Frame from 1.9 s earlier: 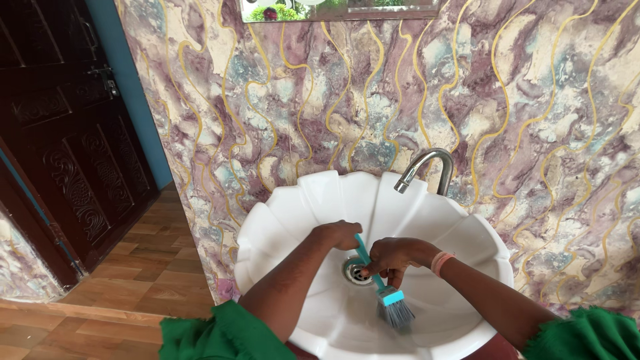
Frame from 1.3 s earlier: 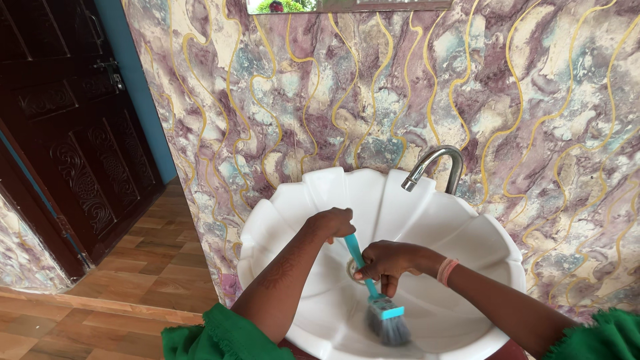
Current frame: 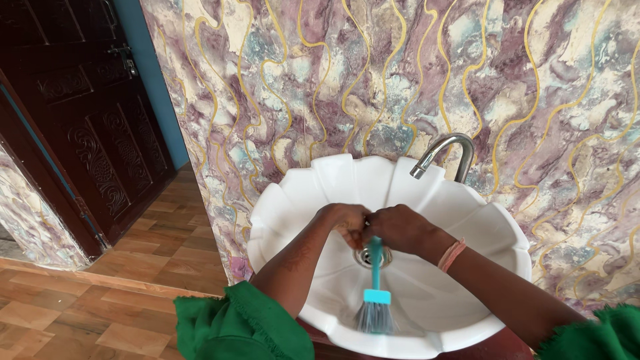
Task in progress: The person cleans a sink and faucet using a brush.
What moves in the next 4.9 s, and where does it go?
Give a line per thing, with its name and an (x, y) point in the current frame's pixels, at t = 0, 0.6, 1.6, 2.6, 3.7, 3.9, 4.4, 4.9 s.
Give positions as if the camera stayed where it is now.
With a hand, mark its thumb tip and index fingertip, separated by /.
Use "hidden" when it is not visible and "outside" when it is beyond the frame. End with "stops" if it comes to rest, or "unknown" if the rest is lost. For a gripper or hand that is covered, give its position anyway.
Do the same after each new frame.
teal scrub brush with grey bristles: (376, 282) (367, 268) (347, 213) (358, 193) (379, 216) (377, 210) (376, 202) (382, 181)
left hand: (365, 235)/(372, 231) (393, 220)/(391, 220) (390, 233)/(391, 210) (378, 213)/(385, 213) (383, 250)/(389, 251) (378, 241)/(380, 239) (379, 226)/(391, 220) (400, 223)/(407, 184)
right hand: (379, 243)/(371, 244) (414, 257)/(399, 247) (401, 223)/(401, 208) (407, 240)/(398, 218) (389, 256)/(389, 258) (391, 254)/(399, 262) (390, 236)/(398, 221) (426, 209)/(410, 179)

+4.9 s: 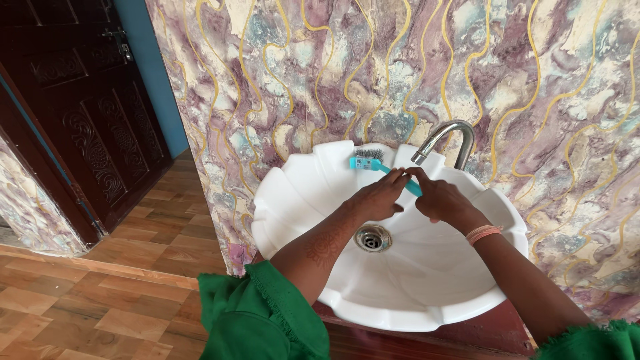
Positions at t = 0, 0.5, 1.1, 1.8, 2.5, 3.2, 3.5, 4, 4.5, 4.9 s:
teal scrub brush with grey bristles: (384, 170) (389, 169) (379, 185) (368, 210) (374, 253) (375, 237) (412, 291) (431, 256) (441, 254) (461, 270)
left hand: (401, 211)/(409, 173) (399, 221)/(409, 177) (396, 227)/(411, 184) (420, 217)/(422, 203) (406, 284)/(414, 274) (414, 278)/(406, 268) (403, 316)/(401, 304) (420, 310)/(427, 289) (435, 328)/(429, 288) (423, 313)/(430, 286)
right hand: (427, 198)/(412, 168) (423, 198)/(421, 180) (425, 210)/(423, 199) (411, 176)/(416, 204) (388, 279)/(391, 300) (395, 230)/(385, 264) (384, 282)/(388, 311) (388, 277)/(387, 275) (402, 260)/(396, 266) (372, 296)/(375, 292)

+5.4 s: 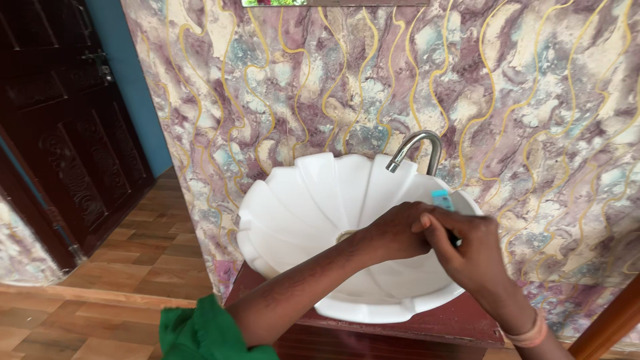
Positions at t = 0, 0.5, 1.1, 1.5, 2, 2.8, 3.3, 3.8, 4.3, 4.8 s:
teal scrub brush with grey bristles: (446, 212) (419, 211) (404, 215) (403, 218) (380, 231) (369, 241) (372, 244) (383, 232) (381, 234) (379, 222)
left hand: (431, 238)/(442, 238) (434, 228)/(435, 229) (428, 239)/(433, 220) (435, 246)/(434, 226) (425, 251)/(411, 237) (411, 263)/(411, 246) (408, 270)/(406, 255) (412, 256)/(414, 251) (408, 258)/(410, 246) (397, 240)/(402, 233)
right hand: (428, 218)/(424, 223) (436, 211)/(427, 226) (430, 242)/(445, 213) (437, 246)/(444, 234) (442, 237)/(438, 215) (428, 256)/(419, 232) (427, 264)/(422, 236) (426, 262)/(436, 244) (420, 259)/(430, 248) (420, 247)/(421, 223)

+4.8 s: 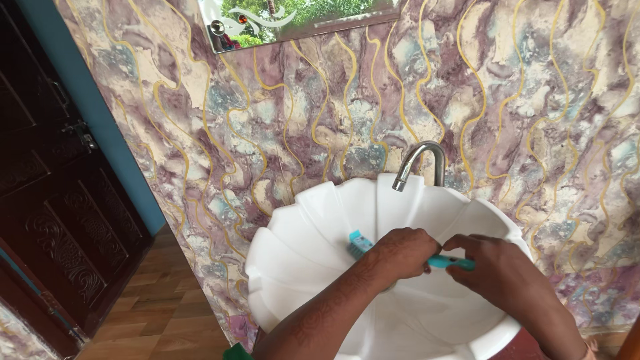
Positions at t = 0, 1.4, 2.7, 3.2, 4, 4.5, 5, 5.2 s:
teal scrub brush with grey bristles: (400, 255) (387, 290) (340, 268) (345, 243) (322, 201) stops
left hand: (423, 270)/(427, 261) (421, 301)/(422, 281) (365, 278)/(365, 265) (371, 247)/(372, 246) (336, 207)/(340, 198) (331, 201)/(344, 186) (333, 206)/(336, 196) (335, 204)/(339, 194)
right hand: (450, 277)/(445, 248) (441, 286)/(439, 269) (402, 279)/(391, 275) (395, 264)/(383, 254) (361, 219)/(348, 198) (360, 213)/(348, 196) stops

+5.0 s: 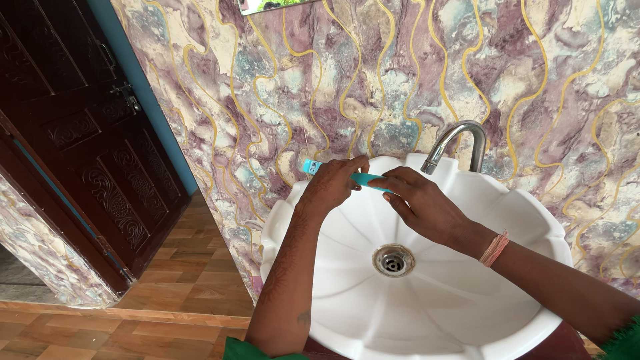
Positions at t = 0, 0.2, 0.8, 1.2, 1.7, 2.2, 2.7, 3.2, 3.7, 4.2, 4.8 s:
teal scrub brush with grey bristles: (345, 176) (347, 176) (344, 174) (347, 174) (370, 188) (401, 214) (421, 238) (411, 264) (402, 273) (399, 270) (357, 267)
left hand: (355, 185)/(360, 174) (357, 183)/(363, 172) (354, 183)/(361, 173) (347, 181)/(364, 170) (377, 187)/(388, 166) (418, 202)/(405, 184) (423, 210)/(417, 195) (407, 226)/(397, 218) (419, 215)/(408, 203) (421, 234)/(408, 198) (393, 251)/(394, 243)
right hand: (386, 200)/(372, 182) (387, 196)/(372, 179) (387, 200)/(374, 182) (389, 204)/(371, 181) (401, 169)/(397, 154) (427, 143)/(426, 138) (441, 143)/(433, 144) (431, 184)/(429, 190) (423, 195)/(421, 204) (418, 189)/(417, 198) (418, 224)/(428, 231)

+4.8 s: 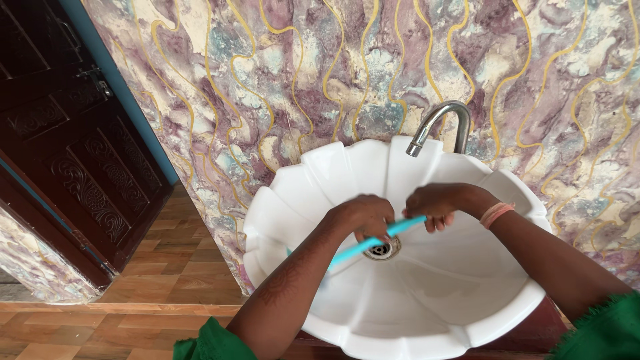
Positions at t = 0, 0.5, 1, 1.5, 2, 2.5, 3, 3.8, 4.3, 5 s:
teal scrub brush with grey bristles: (345, 255) (344, 213) (359, 222) (352, 201) (370, 199) (384, 204) (392, 229) (407, 224) (365, 185) (388, 205)
left hand: (381, 238)/(381, 230) (380, 222)/(390, 212) (378, 241)/(393, 240) (375, 221)/(395, 214) (388, 224)/(393, 223) (385, 231)/(393, 236) (398, 249)/(411, 258) (399, 273)/(409, 273) (366, 233)/(379, 227) (396, 247)/(416, 248)
right hand: (406, 210)/(415, 217) (407, 232)/(414, 225) (403, 248)/(418, 250) (405, 247)/(401, 226) (399, 243)/(405, 243) (411, 227)/(410, 239) (420, 227)/(388, 212) (428, 235)/(404, 225) (405, 217)/(387, 196) (423, 215)/(413, 213)

